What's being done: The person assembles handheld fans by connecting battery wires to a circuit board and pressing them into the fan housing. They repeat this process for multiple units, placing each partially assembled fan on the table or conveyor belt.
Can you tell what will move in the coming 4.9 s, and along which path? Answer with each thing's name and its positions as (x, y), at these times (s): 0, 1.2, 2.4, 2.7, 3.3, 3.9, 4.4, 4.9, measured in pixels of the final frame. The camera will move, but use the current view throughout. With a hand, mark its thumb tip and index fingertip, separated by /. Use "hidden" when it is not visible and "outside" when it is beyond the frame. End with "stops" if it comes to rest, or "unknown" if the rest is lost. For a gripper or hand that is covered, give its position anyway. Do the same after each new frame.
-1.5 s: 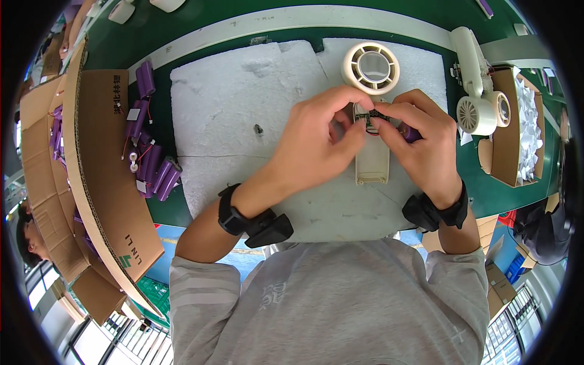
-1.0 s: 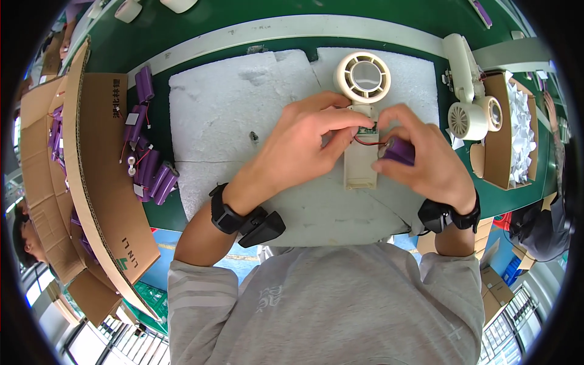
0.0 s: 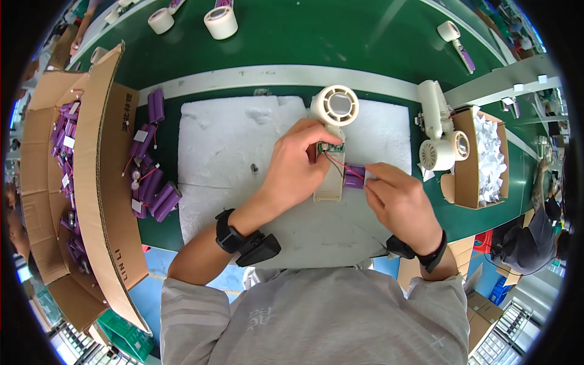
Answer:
purple battery pack: (358, 177) (362, 182) (366, 179) (378, 182) (361, 185) (338, 179) (332, 180) (337, 173)
left hand: (323, 158)/(338, 144) (320, 156)/(337, 142) (324, 164)/(339, 143) (323, 163)/(339, 143) (322, 162)/(340, 145) (318, 158)/(340, 144) (325, 171)/(342, 148) (325, 180)/(339, 143)
right hand: (370, 188)/(372, 184) (374, 184)/(378, 183) (362, 193)/(355, 156) (371, 214)/(348, 162) (358, 226)/(346, 167) (336, 213)/(337, 179) (337, 207)/(346, 185) (334, 194)/(341, 164)

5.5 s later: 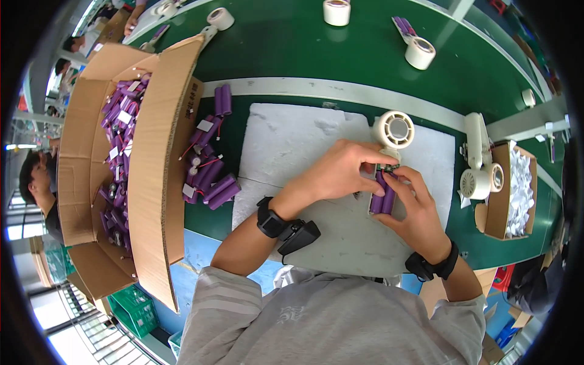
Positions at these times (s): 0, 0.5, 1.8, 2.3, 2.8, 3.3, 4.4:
cream handheld fan housing: (390, 162) (460, 83) stops
purple battery pack: (382, 193) (448, 68) stops
cream handheld fan housing: (475, 157) (480, 139) (401, 164) stops
purple battery pack: (223, 99) (218, 95) (391, 159) (428, 177) (411, 191) (405, 195) (417, 195)
left hand: (377, 192)/(396, 161) (254, 96)/(235, 73) (391, 182)/(394, 133) (396, 213)/(407, 182) (372, 192)/(377, 175) (370, 193)/(383, 180) (379, 188)/(387, 176)
right hand: (382, 213)/(386, 177) (453, 150)/(467, 123) (406, 187)/(409, 180) (450, 160)/(439, 158) (393, 187)/(395, 174) (386, 192)/(388, 184) (394, 188)/(396, 185)

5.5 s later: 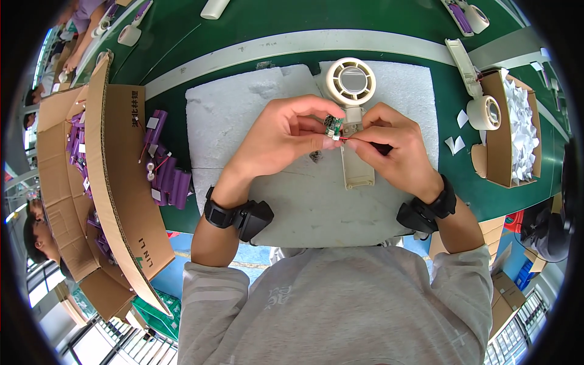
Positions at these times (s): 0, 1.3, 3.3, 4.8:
purple battery pack: (383, 147) (382, 138) (382, 152) (385, 127)
left hand: (333, 144)/(342, 118) (337, 134)/(345, 113) (335, 130)/(355, 116) (338, 130)/(353, 114)
right hand: (354, 145)/(353, 139) (353, 132)/(354, 107) (365, 128)/(367, 109) (404, 133)/(406, 130)

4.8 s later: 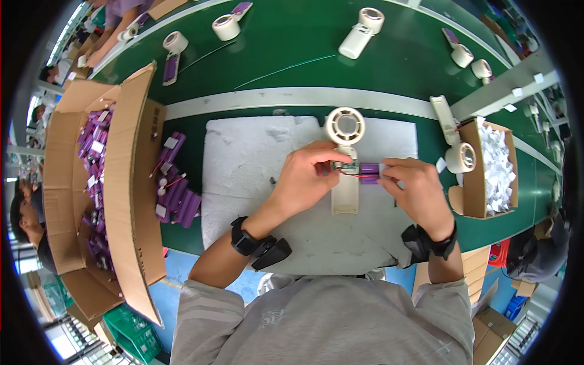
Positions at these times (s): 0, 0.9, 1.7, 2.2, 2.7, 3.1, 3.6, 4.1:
cream handheld fan housing: (345, 159) (342, 161) (332, 160) (337, 160) (339, 158) (339, 158) (341, 159) (338, 153)
purple battery pack: (373, 173) (375, 173) (369, 198) (345, 196) (343, 191) (341, 190) (342, 190) (339, 184)
left hand: (334, 175)/(348, 161) (332, 175)/(345, 161) (331, 174)/(341, 157) (331, 173)/(345, 157) (324, 170)/(346, 157) (332, 189)/(347, 158) (333, 193)/(346, 156) (336, 187)/(344, 154)
right hand: (389, 178)/(391, 175) (399, 133)/(406, 107) (374, 235)/(349, 174) (351, 219)/(344, 178) (350, 214)/(345, 187) (345, 210)/(348, 189) (344, 212)/(350, 191) (342, 204)/(341, 164)

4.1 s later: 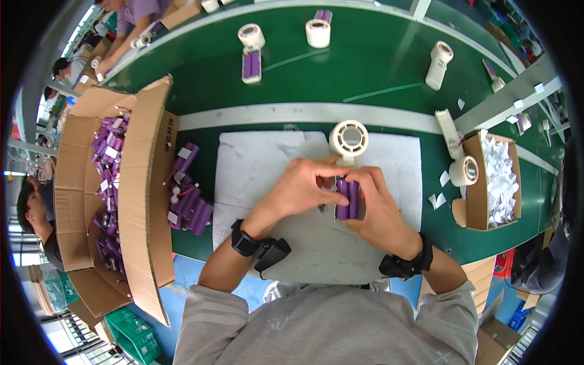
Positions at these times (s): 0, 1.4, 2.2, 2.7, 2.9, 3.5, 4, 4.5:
cream handheld fan housing: (347, 168) (401, 56) stops
purple battery pack: (347, 198) (406, 67) stops
cream handheld fan housing: (456, 151) (451, 144) (374, 170) (372, 171) (373, 173) (375, 178) stops
purple battery pack: (201, 217) hidden (260, 169) (418, 202) (411, 200) (393, 194) (388, 198) (386, 208)
left hand: (344, 201)/(352, 169) (223, 210)/(222, 188) (262, 157)/(252, 133) (360, 185)/(367, 159) (349, 191)/(353, 172) (359, 194)/(364, 181) (343, 189)/(355, 181) (344, 194)/(346, 189)
right hand: (349, 217)/(348, 179) (444, 159)/(457, 139) (384, 192)/(365, 181) (411, 159)/(395, 162) (387, 177)/(386, 167) (372, 188)/(373, 183) (372, 195)/(371, 191) (371, 209)/(369, 202)

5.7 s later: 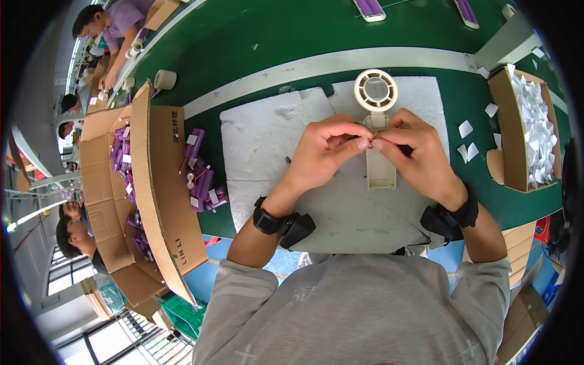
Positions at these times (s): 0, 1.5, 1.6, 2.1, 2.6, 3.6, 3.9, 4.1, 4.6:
purple battery pack: (405, 151) (403, 147) (403, 148) (403, 144) (402, 169) (404, 153) stops
left hand: (365, 144)/(368, 136) (363, 144)/(369, 120) (363, 143)/(368, 121) (362, 140)/(369, 125) (369, 147)/(373, 122) stops
right hand: (378, 147)/(374, 139) (379, 140)/(376, 123) (379, 138)/(377, 118) (377, 140)/(375, 114) (378, 139)/(381, 121) (384, 136)/(383, 123) stops

